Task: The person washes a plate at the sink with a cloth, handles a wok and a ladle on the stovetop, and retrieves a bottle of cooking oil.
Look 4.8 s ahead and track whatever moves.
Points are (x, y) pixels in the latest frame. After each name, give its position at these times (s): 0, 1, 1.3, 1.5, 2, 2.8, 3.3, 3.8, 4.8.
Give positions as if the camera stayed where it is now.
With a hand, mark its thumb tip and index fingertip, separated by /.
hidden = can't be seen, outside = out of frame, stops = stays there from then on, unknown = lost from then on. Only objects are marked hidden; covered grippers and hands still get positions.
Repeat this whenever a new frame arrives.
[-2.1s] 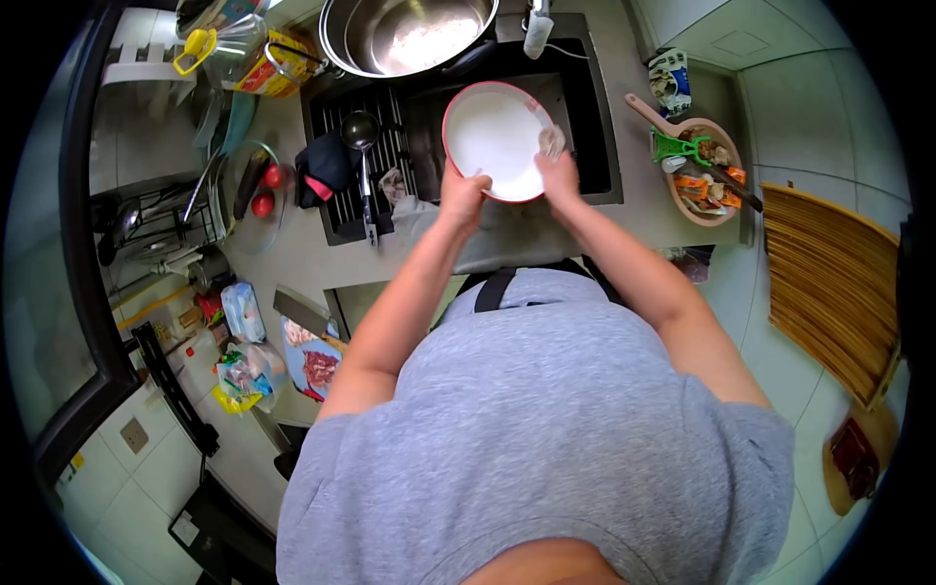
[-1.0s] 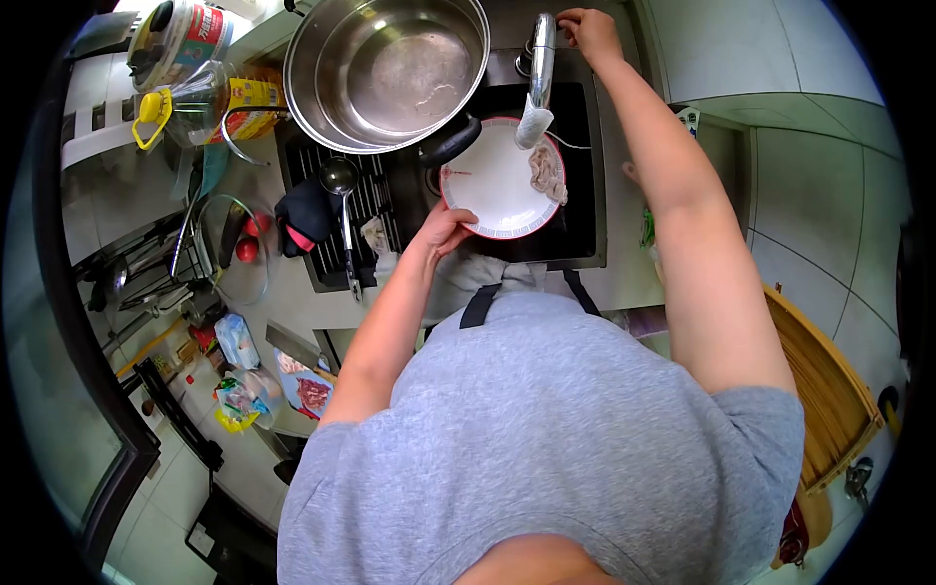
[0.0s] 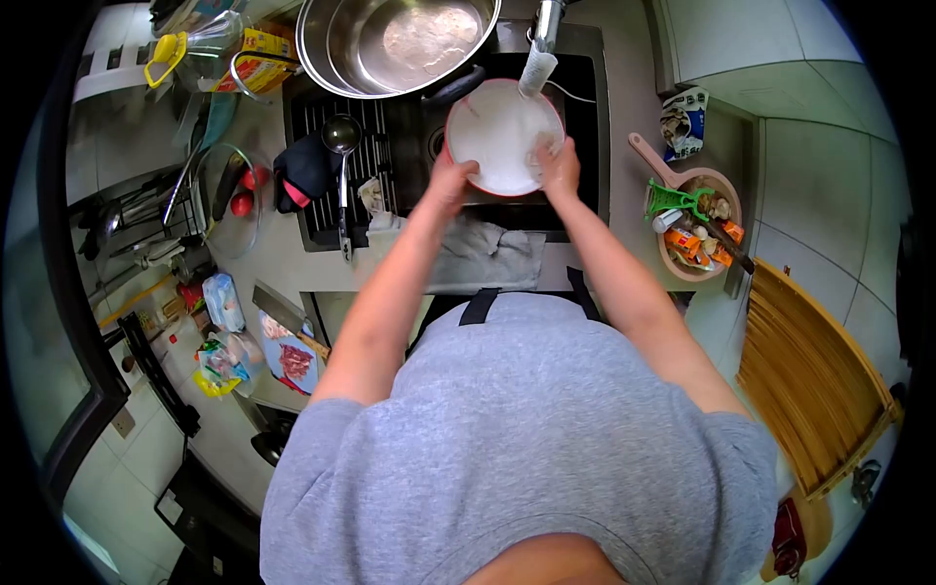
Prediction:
white plate with red rim: (505, 137) (500, 156) (511, 156) (513, 148) (503, 144) (512, 145) (520, 131) (515, 130) (507, 135)
small beige dishcloth: (541, 154) (541, 165) (540, 185) (547, 181) (538, 180) (563, 112) hidden hidden hidden
left hand: (480, 175)/(475, 140) (468, 181)/(476, 160) (495, 141)/(488, 103) (545, 160)/(546, 124) (532, 167)/(540, 135) (513, 173)/(510, 157) (502, 144)/(503, 129) (489, 126)/(489, 104) (487, 154)/(492, 151)
right hand: (527, 151)/(554, 141) (535, 156)/(537, 151) (542, 170)/(543, 155) (551, 161)/(551, 146) (541, 162)/(541, 144) (569, 110)/(564, 103) (482, 124)/(476, 116) (571, 116)/(552, 120) (500, 176)/(496, 163)

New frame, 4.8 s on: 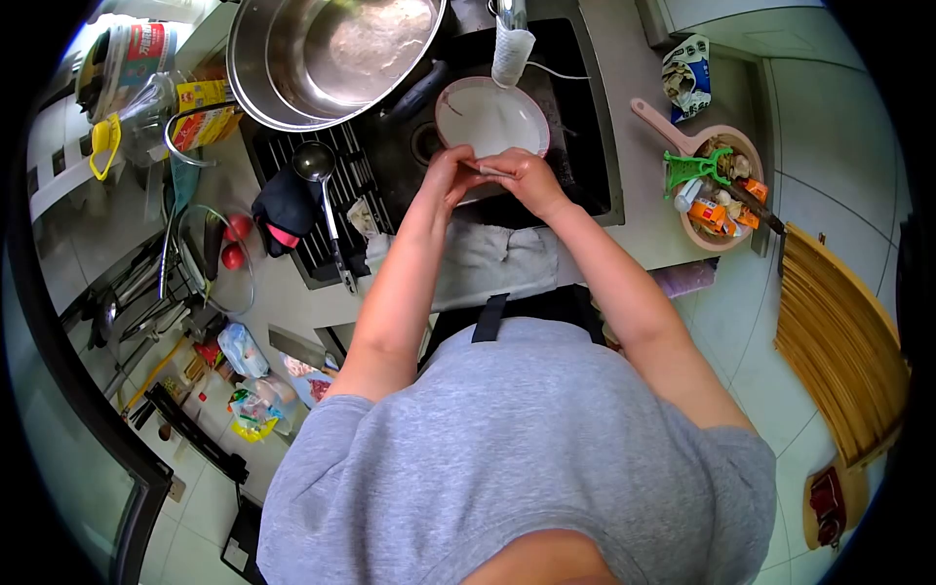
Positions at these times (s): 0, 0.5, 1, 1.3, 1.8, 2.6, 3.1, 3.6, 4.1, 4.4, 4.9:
white plate with red rim: (491, 126) (482, 127) (475, 155) (449, 181) (436, 213) (487, 178) (482, 197) (338, 269) (284, 339) (276, 332) (274, 322)
small beige dishcloth: hidden (566, 127) hidden hidden hidden (548, 149) stops
chrome swivel faucet with white filter: (512, 29) (512, 29) (532, 1) outside (498, 31) stops
left hand: (474, 151)/(479, 144) (455, 175)/(462, 146) (445, 201)/(457, 172) (426, 231)/(433, 195) (388, 240)/(392, 213) (362, 284)/(361, 276) (408, 276)/(350, 243) (309, 395)/(294, 390) (314, 439)/(309, 435) (315, 442)/(311, 439) (312, 435)/(309, 431)
right hand: (493, 175)/(486, 162) (560, 139)/(560, 125) outside (538, 2)/outside (483, 184)/(475, 166) (467, 143)/(477, 118) (464, 158)/(473, 129) (384, 262)/(367, 241) (306, 340)/(295, 323) (295, 332)/(286, 315) (287, 321)/(290, 306)

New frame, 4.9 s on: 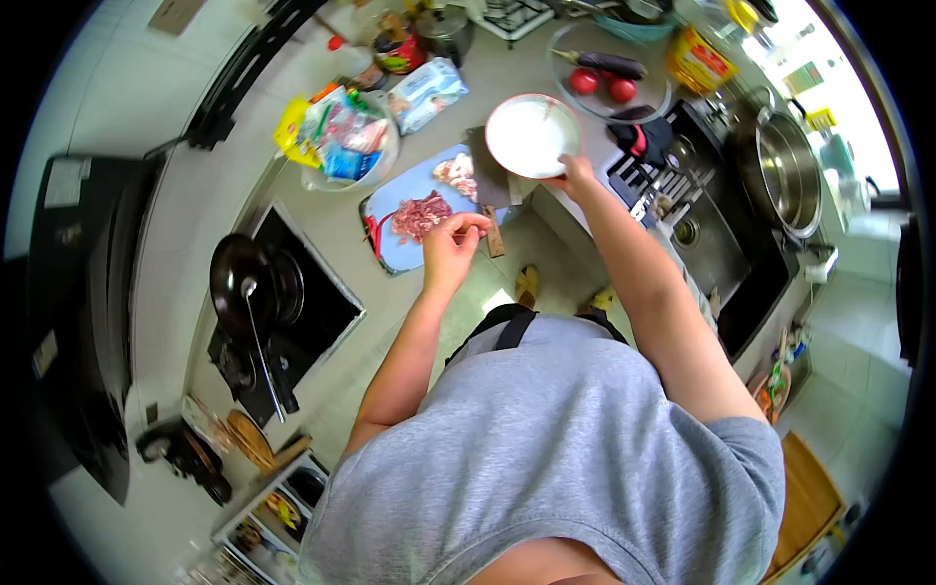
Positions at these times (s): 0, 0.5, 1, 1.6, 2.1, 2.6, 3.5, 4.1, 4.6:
crumpled off-white rag: (656, 205) (656, 205) (656, 205) (669, 203) (707, 212) (720, 283) (706, 294) (751, 294) (752, 291)
left hand: (477, 230)/(486, 224) (589, 217)/(585, 206) (808, 224)/(806, 214) (689, 210)/(696, 201) (720, 236)/(720, 230) (743, 300)/(753, 292) (714, 267)/(717, 265) (751, 290)/(755, 274) (770, 294)/(771, 289)
right hand: (556, 156)/(559, 154) (637, 197)/(642, 195) (815, 311)/(810, 291) (717, 307)/(725, 291) (737, 285)/(733, 277) (743, 286)/(743, 269) (713, 295)/(714, 299) (774, 298)/(770, 289) (768, 273)/(767, 259)

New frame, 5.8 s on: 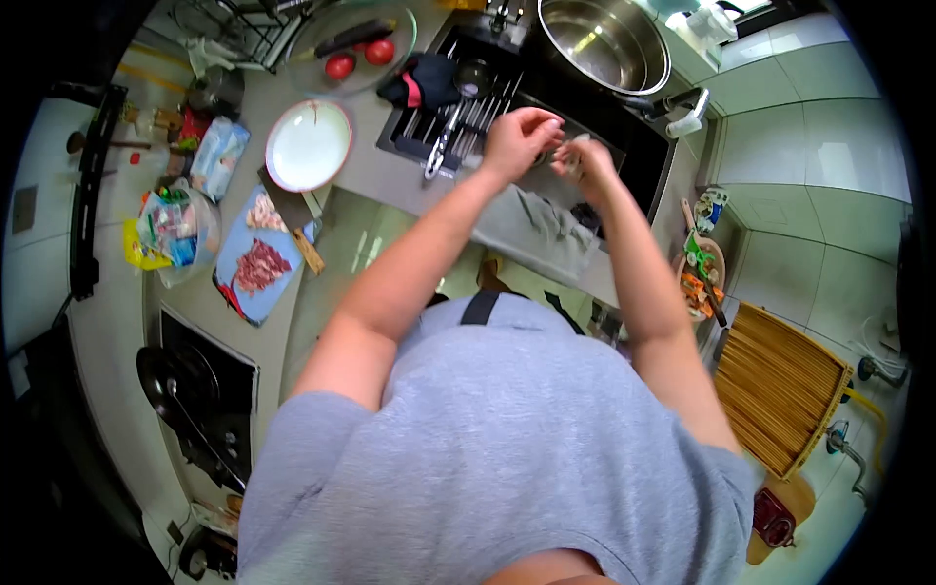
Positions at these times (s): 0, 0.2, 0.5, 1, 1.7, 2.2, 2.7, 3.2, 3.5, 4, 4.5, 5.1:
crumpled off-white rag: (570, 155) (506, 149) (597, 160) (563, 204) (524, 153) (497, 165) (474, 176) (386, 146) (398, 147) stops
left hand: (554, 123)/(559, 122) (584, 99)/(604, 101) (576, 136)/(584, 135) (560, 156)/(587, 158) (516, 170)/(500, 101) (483, 242)/(493, 176) (341, 232)/(378, 207) (271, 349)/(272, 330) (287, 398)/(284, 381) (347, 372)/(309, 352) (232, 482)/(233, 482) (232, 488)/(236, 482)
right hand: (571, 133)/(563, 141) (553, 139)/(524, 132) (608, 143)/(584, 121) (645, 85)/(595, 29) (527, 136)/(496, 114) (495, 138)/(450, 120) (456, 154)/(440, 155) (388, 149)/(377, 133) (390, 178)/(369, 164) (492, 148)/(474, 117) (388, 297)/(366, 273) (228, 474)/(228, 451)

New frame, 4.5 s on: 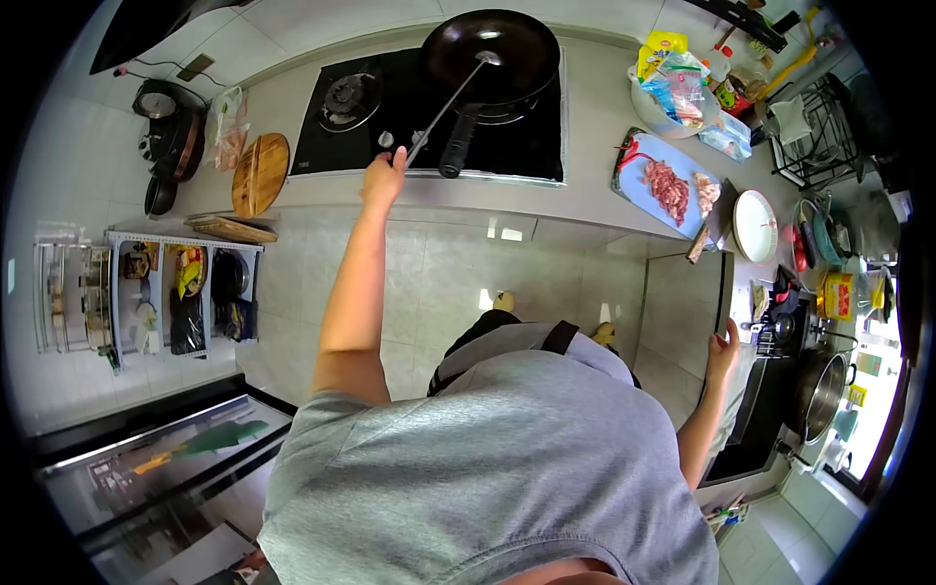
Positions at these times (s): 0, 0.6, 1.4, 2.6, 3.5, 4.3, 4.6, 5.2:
long all-steel ladle: (448, 107) (438, 105) (429, 110) (532, 91) (593, 144) (616, 212) (643, 213) (676, 242)
left hand: (399, 150)/(390, 151) (389, 151)/(398, 157) (379, 155)/(397, 167) (443, 206)/(450, 206) (428, 205)/(436, 205) (503, 181)/(505, 178) (636, 314)/(648, 301) (692, 342)/(698, 337)
right hand: (714, 339)/(731, 319) (454, 151)/(470, 150) (503, 145)/(518, 132) (555, 126)/(553, 114) (655, 262)/(633, 252) (656, 359)/(640, 357) (656, 350)/(642, 336) (673, 357)/(665, 343)

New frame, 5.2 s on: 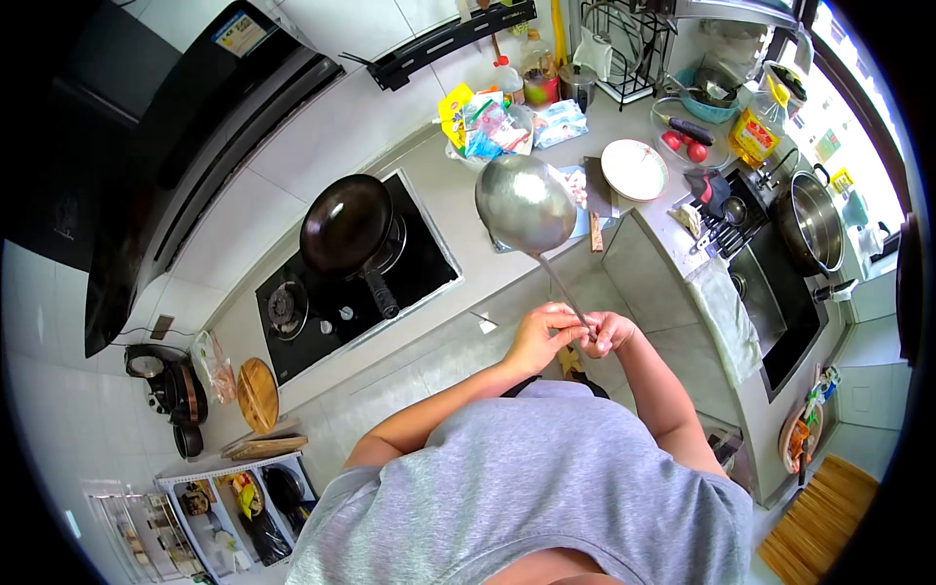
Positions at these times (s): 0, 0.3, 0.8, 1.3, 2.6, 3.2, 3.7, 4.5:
black wok: (347, 225) (347, 225) (347, 225) (347, 225) (347, 229) (336, 239) (361, 245) (385, 231)
long all-steel ladle: (547, 260) (542, 259) (498, 239) (500, 239) (454, 202) (473, 228) (449, 243) (455, 258)
left hand: (585, 333)/(590, 324) (588, 323)/(593, 314) (570, 302)/(581, 299) (574, 302)/(586, 291) (368, 279)/(384, 279) (361, 310)/(357, 315) (380, 360)/(375, 360) (401, 365)/(397, 363)
right hand: (603, 348)/(584, 344) (605, 341)/(587, 336) (591, 323)/(575, 310) (587, 319)/(582, 300) (513, 279)/(510, 279) (514, 311)/(514, 313) (513, 295)/(511, 286) (514, 283)/(509, 267)

